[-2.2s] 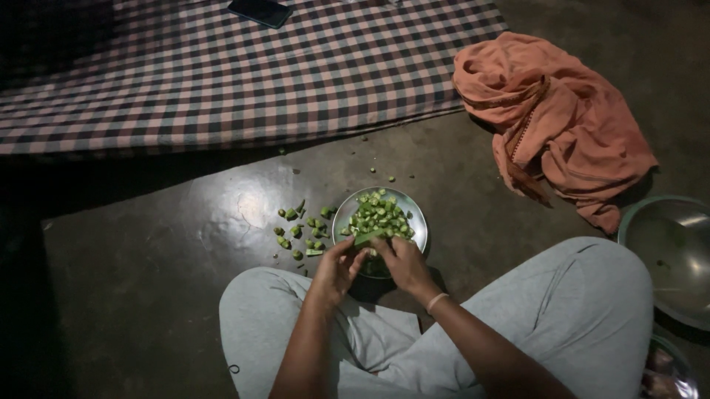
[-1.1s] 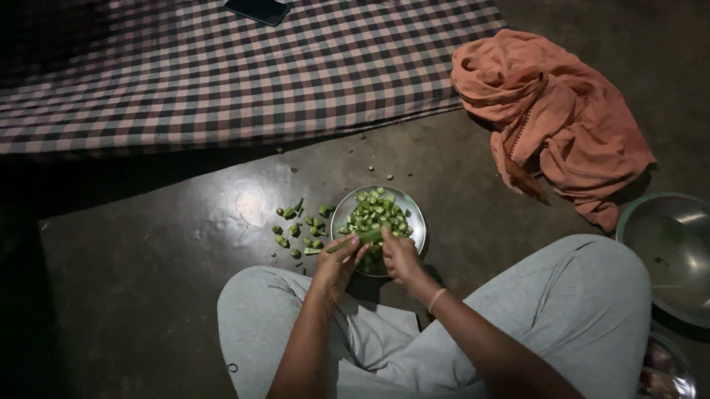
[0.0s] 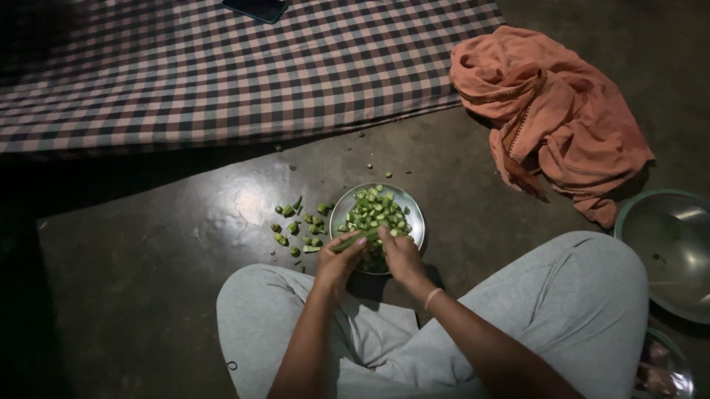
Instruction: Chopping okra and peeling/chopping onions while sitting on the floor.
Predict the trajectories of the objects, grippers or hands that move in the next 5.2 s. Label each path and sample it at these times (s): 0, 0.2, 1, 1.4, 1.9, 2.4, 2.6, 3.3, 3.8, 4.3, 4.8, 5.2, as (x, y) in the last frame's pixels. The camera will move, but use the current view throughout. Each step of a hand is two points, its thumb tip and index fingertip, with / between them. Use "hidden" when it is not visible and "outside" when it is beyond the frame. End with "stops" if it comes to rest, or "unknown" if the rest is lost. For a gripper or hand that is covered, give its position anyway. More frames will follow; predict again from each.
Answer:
steel plate of chopped okra: (377, 228) (377, 228) (377, 228) (377, 228) (377, 228) (377, 228) (377, 228) (377, 228) (367, 224) (411, 189) (480, 188) (473, 185)
steel knife: hidden hidden hidden hidden hidden (397, 209) (414, 206) (427, 202) (434, 274) (455, 257) (465, 256) hidden
green okra pod: (355, 238) (354, 239) (362, 234) (365, 236) (356, 239) (358, 232) (342, 238) (266, 215) (270, 225) (274, 238) (274, 238) hidden
left hand: (361, 242)/(360, 233) (364, 242)/(358, 234) (354, 238)/(358, 232) (359, 240)/(363, 233) (364, 241)/(362, 231) (360, 239)/(355, 227) (350, 237)/(347, 227) (260, 219)/(250, 206) (300, 223)/(298, 213) (303, 222)/(302, 213) (307, 221)/(306, 212) (286, 221)/(284, 211)
right hand: (383, 229)/(387, 257) (383, 229)/(388, 255) (375, 231)/(381, 246) (376, 229)/(378, 243) (383, 229)/(387, 256) (387, 222)/(394, 230) (404, 214)/(407, 230) (415, 210)/(425, 215) (408, 231)/(412, 230) (456, 213)/(454, 212) (489, 219)/(493, 223) (574, 195)/(602, 189)

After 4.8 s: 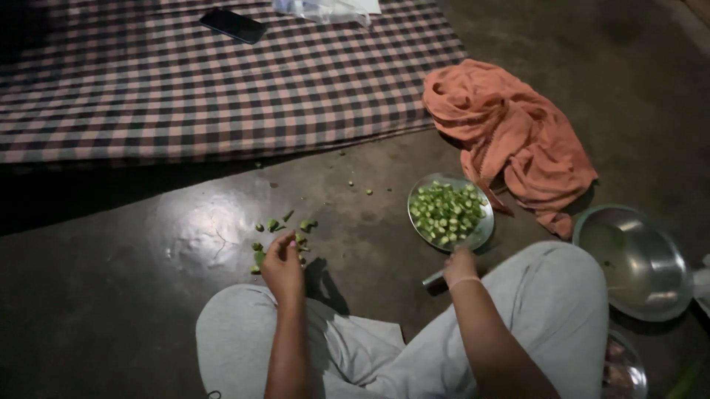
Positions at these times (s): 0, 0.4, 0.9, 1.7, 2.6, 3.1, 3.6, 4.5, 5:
small steel onion dish: (621, 368) (621, 368) (584, 365) (605, 266) (362, 241) (382, 245) stops
steel knife: (437, 277) hidden hidden hidden hidden hidden (614, 393) (399, 277) (348, 231)
long green okra pod: (685, 383) (685, 383) (685, 383) (685, 383) (685, 383) (685, 383) (650, 341) (336, 215) (331, 241)
purple-red onion: hidden hidden hidden (580, 251) (348, 251) (360, 247) stops
left hand: (291, 243)/(290, 234) (270, 243)/(268, 232) (270, 238)/(269, 228) (277, 244)/(278, 234) (279, 239)/(281, 229) (279, 237)/(278, 224) (261, 220)/(262, 207) (344, 207)/(349, 204) (326, 237)/(330, 225)
right hand: (458, 242)/(462, 246) (545, 222)/(566, 217) outside (661, 285)/(653, 292) (391, 251)/(397, 256) (614, 232)/(614, 232) (634, 347)/(640, 349) (362, 239)/(359, 237) (347, 241)/(339, 248)

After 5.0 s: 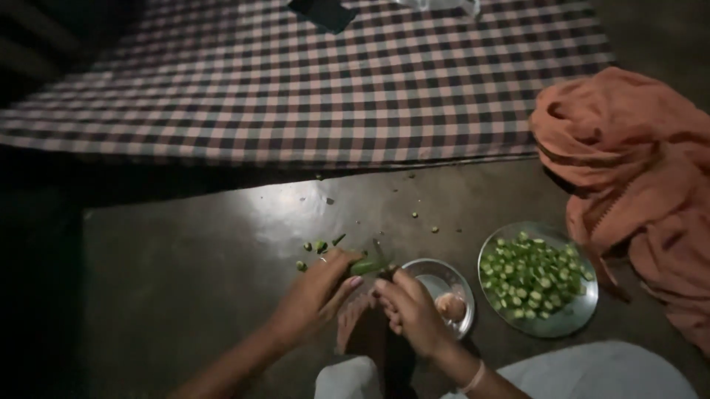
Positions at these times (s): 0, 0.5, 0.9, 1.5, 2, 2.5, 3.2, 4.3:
steel knife: (384, 264) (341, 247) (325, 266) (406, 274) (475, 281) (502, 266) (423, 233) hidden
long green okra pod: (365, 267) (328, 262) (291, 245) (229, 230) (273, 270) stops
purple-red onion: (397, 283) (397, 283) (397, 283) (397, 283) (397, 283) (397, 283) (367, 250) (322, 251)
left hand: (355, 279)/(361, 261) (317, 275)/(323, 248) (284, 258)/(287, 232) (232, 248)/(218, 235) (258, 239)/(250, 228) (378, 265)/(380, 246) (370, 260)/(371, 234) (309, 243)/(319, 251)
right hand: (382, 278)/(372, 283) (335, 252)/(341, 275) (301, 232)/(315, 262) (290, 233)/(306, 224) (451, 228)/(453, 234) (492, 217)/(480, 231) (430, 243)/(427, 252) (319, 265)/(353, 245)

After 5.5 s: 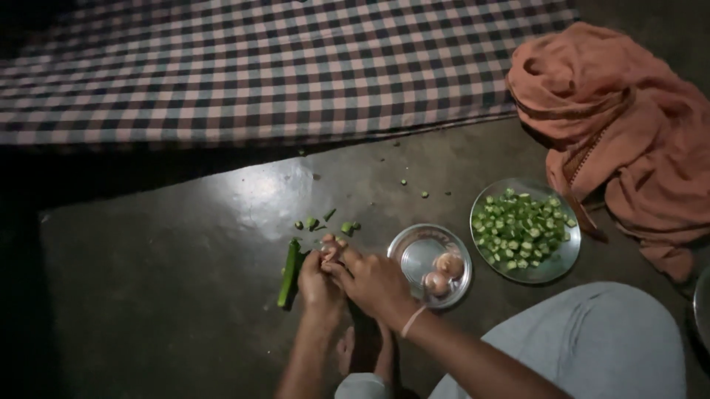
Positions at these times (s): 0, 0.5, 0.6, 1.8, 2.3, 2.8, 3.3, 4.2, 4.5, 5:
steel knife: hidden (381, 262) (380, 276) (358, 250) (375, 261) (368, 275) (361, 290) (401, 266) (383, 267) (353, 268)
purple-red onion: (330, 255) (323, 249) (310, 249) (329, 260) (328, 254) (333, 253) (317, 251) (317, 259) (319, 264) (331, 279)
left hand: (320, 250)/(331, 240) (313, 252)/(324, 243) (293, 248)/(312, 245) (311, 250)/(330, 243) (320, 252)/(337, 237) (323, 251)/(336, 252) (301, 244)/(321, 246) (300, 247)/(317, 259) (303, 252)/(317, 260) (318, 259)/(332, 271)
right hand: (325, 271)/(342, 260) (330, 269)/(346, 265) (338, 289)/(339, 288) (322, 278)/(353, 243) (326, 277)/(349, 248) (343, 261)/(335, 257) (341, 304)/(355, 291) (342, 262)/(371, 267) (337, 274)/(361, 259) (324, 295)/(331, 257)

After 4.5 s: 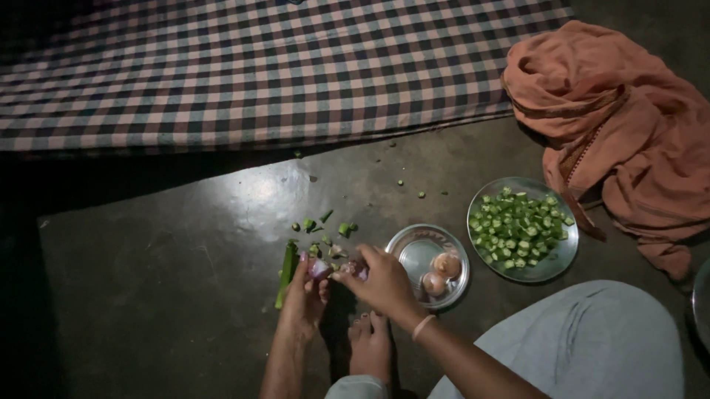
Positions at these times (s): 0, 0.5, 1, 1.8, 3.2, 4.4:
steel knife: (380, 270) (351, 272) (347, 262) hidden (363, 279) (375, 290)
purple-red onion: (317, 268) (329, 283) (347, 277) (349, 273) (349, 285) (355, 271)
left hand: (301, 257)/(315, 265) (316, 263)/(330, 276) (320, 265)/(322, 259) (303, 281)/(294, 280) (332, 286)/(332, 278) (330, 278)/(328, 272)
right hand: (335, 278)/(359, 263) (322, 300)/(329, 261) (338, 288)/(354, 277) (333, 288)/(357, 277) (348, 299)/(339, 274) (354, 275)/(347, 263)

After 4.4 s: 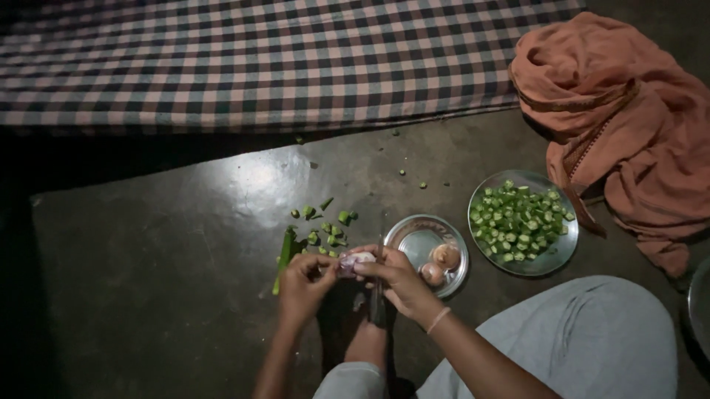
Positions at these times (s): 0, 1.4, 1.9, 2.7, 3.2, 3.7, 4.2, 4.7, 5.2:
steel knife: (378, 283) (379, 289) (377, 288) (375, 293) (377, 291) (371, 292) stops
purple-red onion: (359, 263) (358, 271) (356, 272) (369, 274) (364, 268) (359, 267) stops
left hand: (334, 269)/(332, 262) (315, 281)/(322, 266) (337, 279)/(339, 267) (311, 268)/(308, 264) (332, 275)/(335, 258) (345, 271)/(347, 258) (341, 269)/(340, 261) (342, 267)/(337, 261) (330, 264)/(326, 259)
right hand: (359, 267)/(352, 254) (366, 284)/(353, 256) (362, 284)/(351, 257) (380, 274)/(358, 261) (381, 264)/(359, 253) (374, 265)/(363, 255) (371, 264)/(361, 256) (371, 265)/(363, 258) (372, 257)/(349, 260)

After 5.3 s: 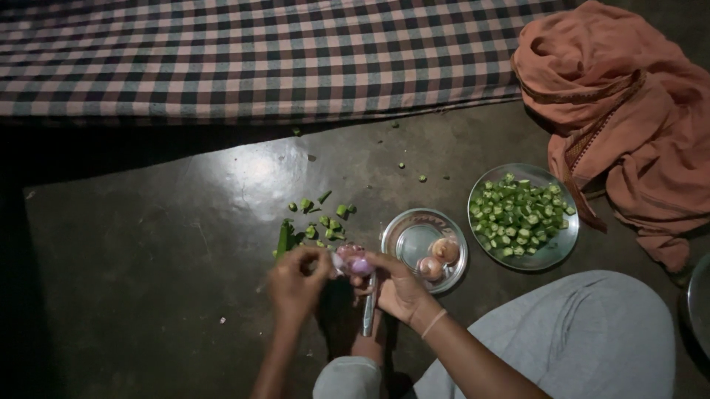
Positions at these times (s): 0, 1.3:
left hand: (322, 257)/(319, 253) (345, 262)/(342, 254)
right hand: (371, 254)/(349, 254) (367, 255)/(370, 256)

